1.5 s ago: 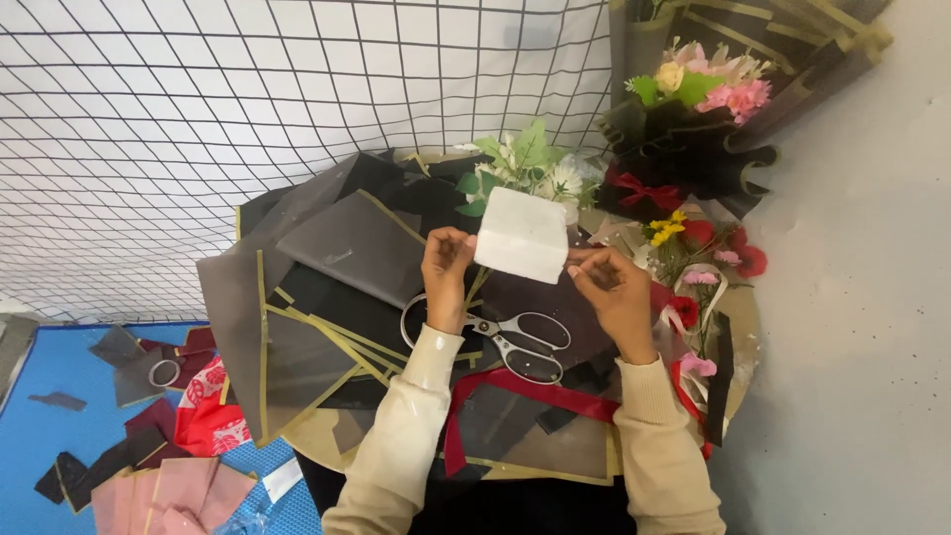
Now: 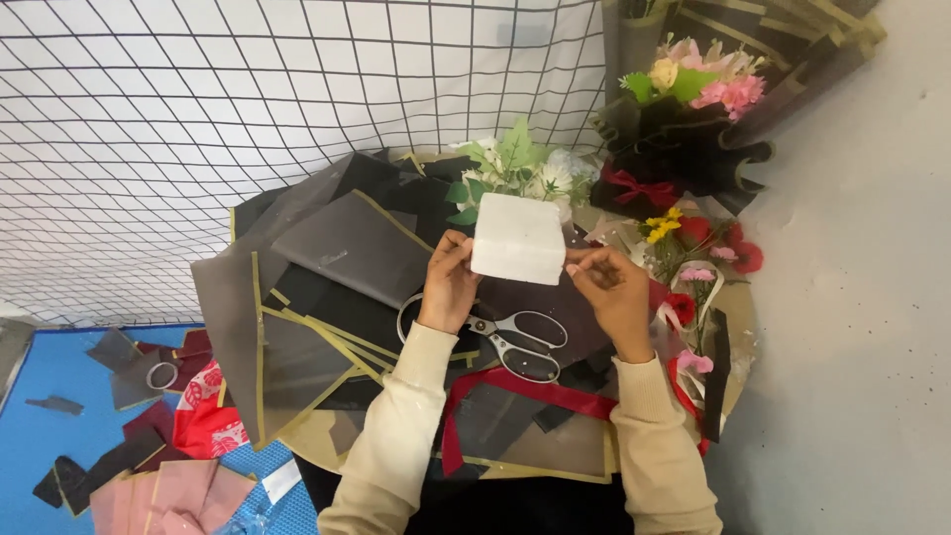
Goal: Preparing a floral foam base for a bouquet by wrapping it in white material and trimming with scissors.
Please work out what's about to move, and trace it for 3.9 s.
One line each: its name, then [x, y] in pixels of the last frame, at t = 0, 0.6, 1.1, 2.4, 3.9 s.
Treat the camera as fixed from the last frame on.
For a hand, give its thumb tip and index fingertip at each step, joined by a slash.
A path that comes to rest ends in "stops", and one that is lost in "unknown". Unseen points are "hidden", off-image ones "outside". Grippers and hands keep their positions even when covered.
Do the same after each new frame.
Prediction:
white foam block: [519, 238] [514, 233] [513, 235] [524, 259] [524, 259]
silver scissors: [505, 337] [505, 337] [505, 337] [505, 337] [562, 275]
thin roll of tape: [419, 320] [419, 320] [419, 320] [419, 320] [529, 241]
left hand: [471, 239]/[464, 249] [488, 243]/[473, 218] [482, 244]/[469, 223] [473, 274]/[479, 253] [523, 269]/[523, 215]
right hand: [565, 266]/[576, 269] [559, 265]/[568, 266] [555, 263]/[565, 261] [584, 261]/[575, 257] [510, 289]/[553, 242]

